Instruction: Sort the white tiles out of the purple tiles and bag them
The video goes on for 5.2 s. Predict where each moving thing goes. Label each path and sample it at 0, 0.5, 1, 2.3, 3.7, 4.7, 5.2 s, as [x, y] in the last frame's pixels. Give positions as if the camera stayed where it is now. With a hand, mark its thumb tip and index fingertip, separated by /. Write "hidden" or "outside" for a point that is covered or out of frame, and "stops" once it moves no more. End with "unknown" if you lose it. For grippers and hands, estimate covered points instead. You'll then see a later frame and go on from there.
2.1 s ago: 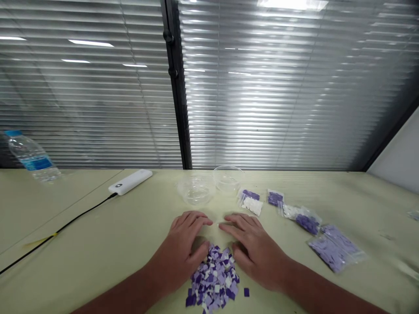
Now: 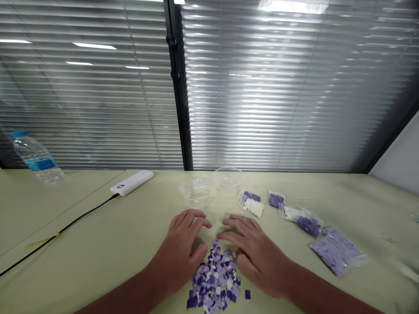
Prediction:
left hand: [196, 243]/[211, 232] [198, 246]/[214, 241] [200, 246]/[216, 241] [207, 241]/[216, 232] [199, 238]/[208, 219] [199, 244]/[211, 242] [201, 242]/[213, 247]
right hand: [240, 256]/[217, 242] [243, 252]/[222, 238] [245, 242]/[229, 232] [245, 245]/[227, 232] [234, 243]/[222, 223] [236, 250]/[219, 239] [241, 253]/[219, 240]

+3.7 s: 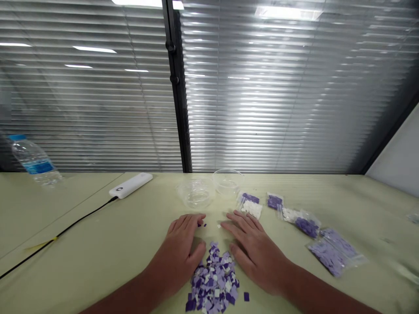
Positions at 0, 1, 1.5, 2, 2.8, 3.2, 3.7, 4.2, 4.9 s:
light purple square tile: hidden [214, 246] [214, 246] [217, 243] [220, 240] [221, 238] [237, 224] stops
left hand: [198, 240]/[208, 221] [199, 246]/[210, 245] [200, 245]/[212, 249] [199, 246]/[216, 246] [201, 250]/[220, 247] [201, 249]/[222, 243] stops
right hand: [233, 246]/[221, 225] [235, 253]/[218, 241] [240, 255]/[218, 243] [238, 255]/[216, 241] [241, 254]/[221, 241] [242, 253]/[221, 238] [247, 244]/[229, 224] [249, 235]/[237, 217] [245, 247]/[228, 240]

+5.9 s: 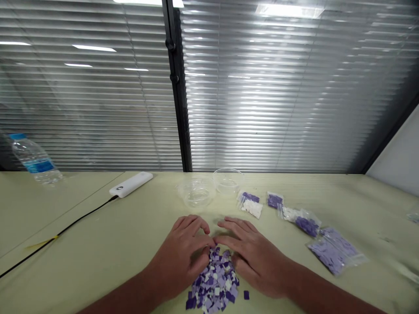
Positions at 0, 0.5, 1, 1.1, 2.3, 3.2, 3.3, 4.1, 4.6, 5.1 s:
left hand: [203, 247]/[214, 250] [203, 249]/[217, 244] [198, 245]/[214, 239] [198, 245]/[212, 238] [202, 245]/[213, 246] [197, 243]/[209, 238] [199, 246]/[212, 248] [197, 243]/[210, 244] [200, 244]/[209, 254] [200, 245]/[212, 253]
right hand: [239, 259]/[215, 243] [239, 253]/[218, 229] [241, 252]/[218, 235] [242, 249]/[222, 234] [241, 255]/[217, 240] [246, 240]/[233, 233] [245, 248]/[228, 240] [241, 251]/[221, 244] [243, 255]/[222, 243] [240, 264]/[214, 256]

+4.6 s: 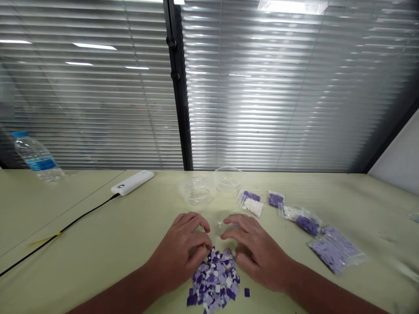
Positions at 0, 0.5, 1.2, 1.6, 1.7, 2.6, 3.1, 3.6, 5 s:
left hand: [201, 242]/[210, 252] [201, 243]/[213, 251] [201, 244]/[214, 251] [201, 242]/[214, 252] [201, 242]/[214, 250] [204, 246]/[215, 255] [201, 244]/[217, 247] [200, 244]/[219, 243] [201, 252]/[219, 255]
right hand: [243, 253]/[223, 241] [241, 262]/[215, 254] [242, 263]/[217, 254] [242, 264]/[219, 256] [243, 264]/[219, 255] [242, 260]/[216, 248] [241, 257]/[217, 246] [243, 254]/[219, 241] [243, 248]/[227, 250]

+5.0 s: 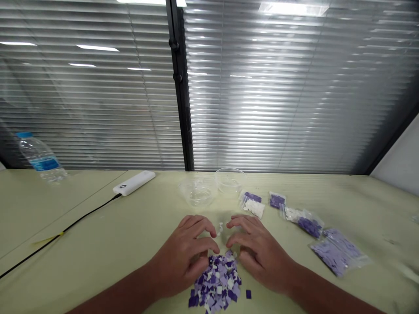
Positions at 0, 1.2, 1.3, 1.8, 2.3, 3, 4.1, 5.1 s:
small white tile: [220, 246] [220, 246] [220, 246] [219, 240] [217, 235] [216, 234] hidden hidden
left hand: [203, 252]/[221, 256] [206, 251]/[224, 246] [206, 250]/[223, 245] [201, 246]/[218, 241] [201, 245]/[219, 239] [207, 248]/[220, 236] [218, 271]/[229, 258] [221, 267]/[231, 247]
right hand: [245, 249]/[229, 251] [244, 250]/[227, 249] [244, 250]/[227, 250] [243, 248]/[222, 241] [246, 244]/[226, 238] [243, 245]/[225, 228] [246, 250]/[229, 251] [245, 249]/[229, 253]

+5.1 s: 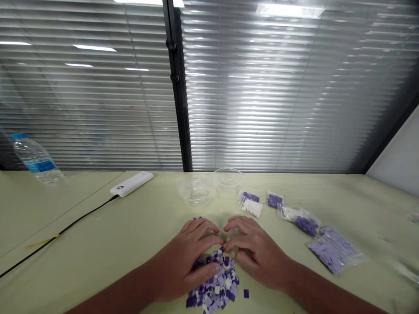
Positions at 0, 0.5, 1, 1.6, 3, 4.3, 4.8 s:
left hand: [219, 267]/[228, 248] [218, 266]/[227, 248] [216, 260]/[225, 239] [200, 247]/[218, 238] [204, 253]/[216, 254] [199, 243]/[212, 244] [199, 245]/[213, 241]
right hand: [243, 249]/[227, 253] [242, 245]/[229, 250] [247, 232]/[237, 235] [244, 241]/[227, 241] [242, 247]/[223, 246] [247, 237]/[233, 235] [245, 243]/[225, 237]

